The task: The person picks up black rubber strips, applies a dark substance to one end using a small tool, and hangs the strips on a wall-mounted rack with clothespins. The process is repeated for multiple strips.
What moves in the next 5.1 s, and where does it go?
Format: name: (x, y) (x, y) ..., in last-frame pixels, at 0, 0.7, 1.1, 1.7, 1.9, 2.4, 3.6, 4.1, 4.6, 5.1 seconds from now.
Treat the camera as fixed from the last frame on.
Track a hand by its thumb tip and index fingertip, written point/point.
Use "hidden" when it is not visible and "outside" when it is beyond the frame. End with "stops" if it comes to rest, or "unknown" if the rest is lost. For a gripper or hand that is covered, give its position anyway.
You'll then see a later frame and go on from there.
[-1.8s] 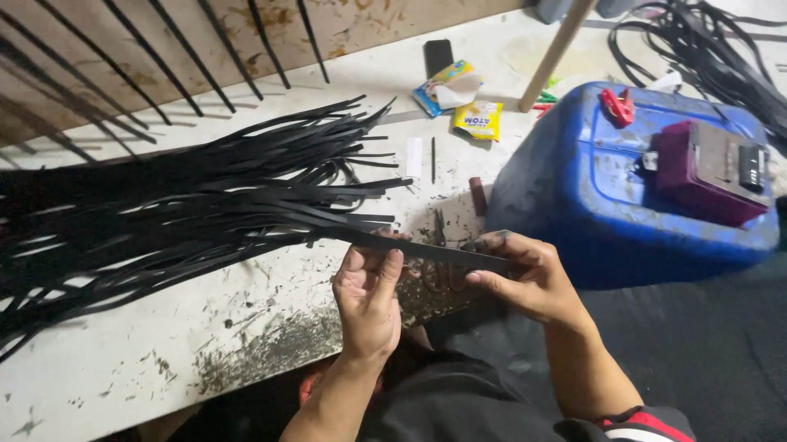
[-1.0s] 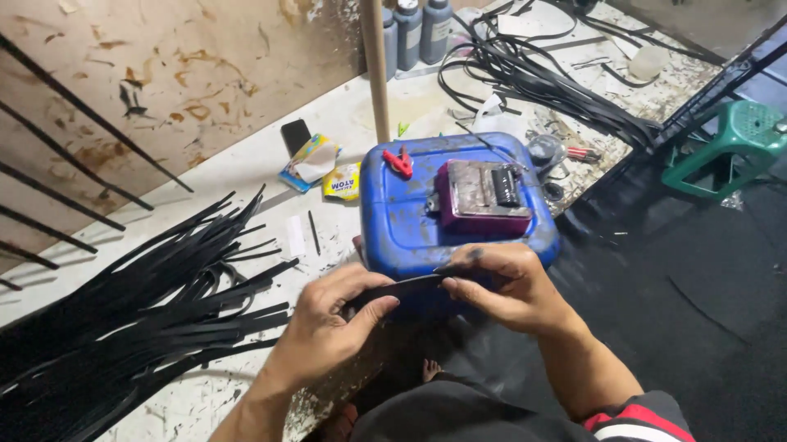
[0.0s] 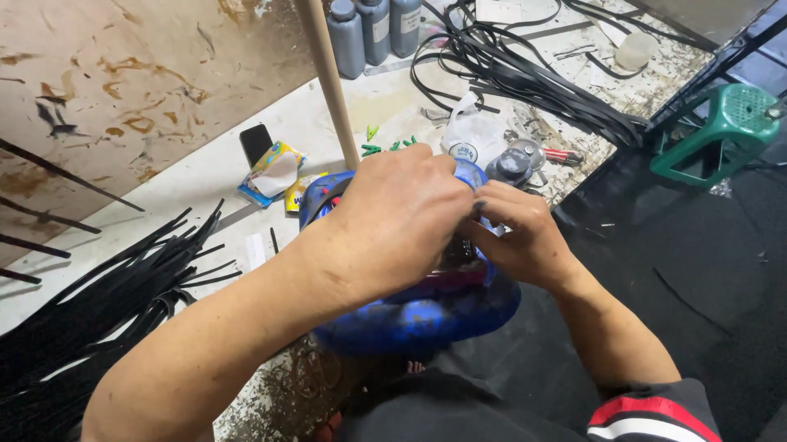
black rubber strip: (332, 196) (329, 209) (327, 211) (300, 216) (302, 215) (314, 218) (324, 231) (325, 240) (324, 254) (476, 230)
left hand: (437, 219)/(440, 222) (445, 222)/(446, 230) (442, 227)/(446, 222) (415, 229)/(413, 231) (414, 234)/(414, 236) (431, 236)/(429, 240) (437, 234)/(441, 239) (439, 233)/(440, 241) stops
right hand: (455, 219)/(474, 226) (466, 219)/(469, 224) (464, 220)/(474, 225) (455, 224)/(463, 226) (454, 226)/(465, 230) (473, 228)/(478, 232) (474, 225)/(473, 237) (474, 225)/(477, 238) (491, 226)/(493, 238) (510, 232)/(514, 235)

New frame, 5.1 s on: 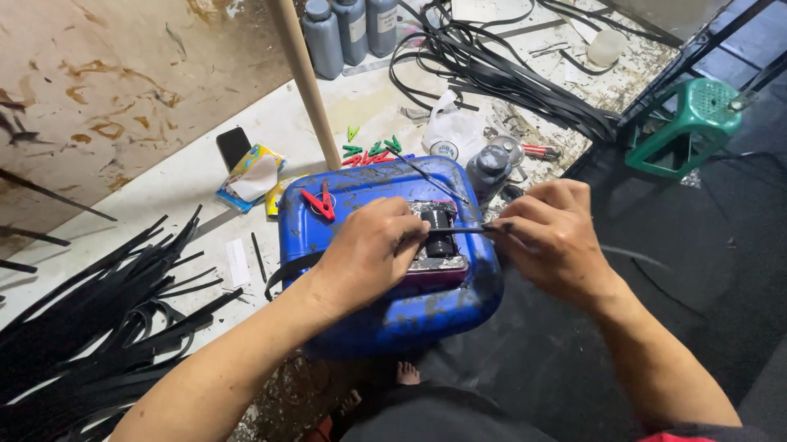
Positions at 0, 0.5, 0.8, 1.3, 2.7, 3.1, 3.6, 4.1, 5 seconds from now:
black rubber strip: (457, 230) (461, 231) (445, 232) (456, 231) (460, 231) (460, 235) (458, 229) (449, 229) (442, 229)
right hand: (490, 230)/(495, 233) (498, 232)/(503, 234) (461, 230)/(468, 235) (484, 233)/(492, 235) (489, 237)/(496, 238) (496, 240)/(503, 242) (484, 230)/(494, 232) (469, 231)/(476, 231) (454, 229)/(461, 228)

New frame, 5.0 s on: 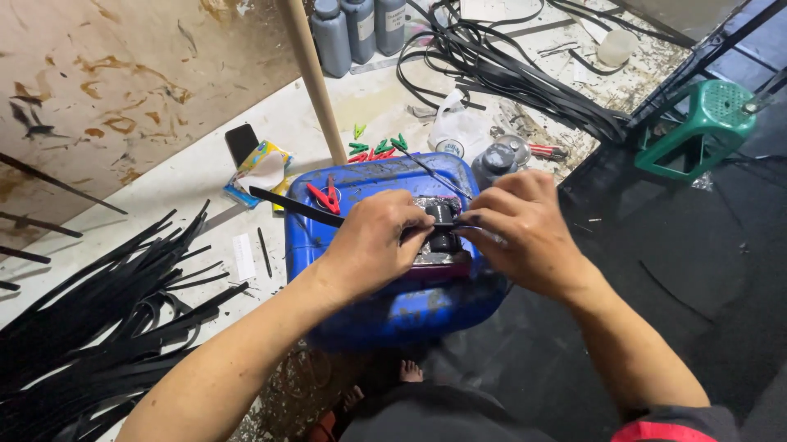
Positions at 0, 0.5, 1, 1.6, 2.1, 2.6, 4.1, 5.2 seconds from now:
black rubber strip: (445, 225) (441, 224) (445, 226) (461, 227) (450, 224) (441, 224) (477, 222) (494, 225)
left hand: (424, 226)/(425, 231) (424, 225)/(424, 233) (426, 227)/(426, 233) (422, 224)/(426, 231) (422, 226)/(426, 228) (426, 224)/(430, 232) (451, 216)/(446, 223) (470, 231)/(473, 227)
right hand: (457, 225)/(465, 224) (447, 222)/(456, 226) (458, 225)/(468, 228) (490, 229)/(499, 229) (466, 227)/(474, 226) (447, 227)/(457, 227) (502, 212)/(516, 217) (522, 210)/(542, 236)

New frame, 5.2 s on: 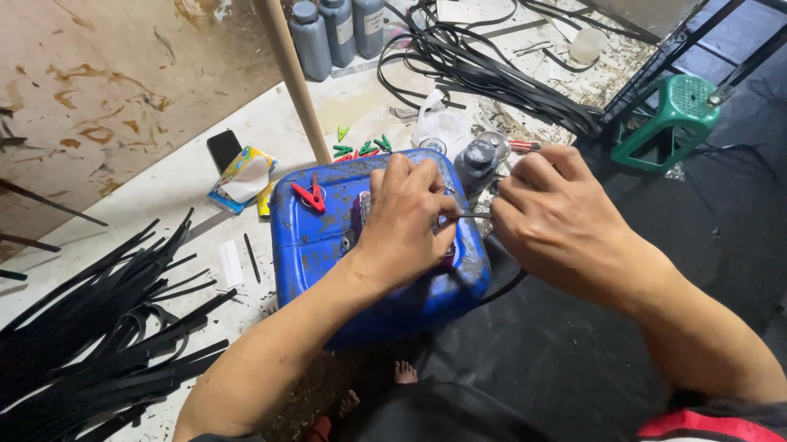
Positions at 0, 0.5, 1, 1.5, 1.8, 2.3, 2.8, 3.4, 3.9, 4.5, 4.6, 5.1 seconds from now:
black rubber strip: (476, 215) (511, 273) (435, 411) outside outside outside outside outside outside outside outside outside
left hand: (454, 223)/(456, 219) (521, 294)/(505, 311) (445, 426)/outside outside outside outside outside outside outside outside outside outside
right hand: (501, 199)/(521, 223) (540, 289)/(559, 299) (459, 431)/(462, 433) outside outside outside outside outside outside outside outside outside

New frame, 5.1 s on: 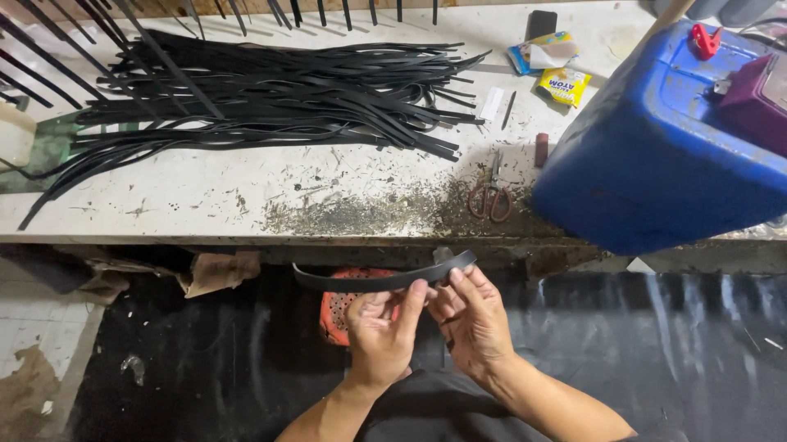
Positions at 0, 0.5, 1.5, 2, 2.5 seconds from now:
black rubber strip: (393, 282) (390, 295) (365, 312) (358, 315) (355, 318)
left hand: (423, 287)/(430, 296) (388, 304)/(402, 314) (365, 322)/(379, 336) (341, 329)/(351, 335) (343, 330)/(359, 338)
right hand: (453, 274)/(459, 281) (449, 279)/(459, 299) (414, 298)/(429, 320) (422, 288)/(425, 303) (404, 297)/(404, 319)

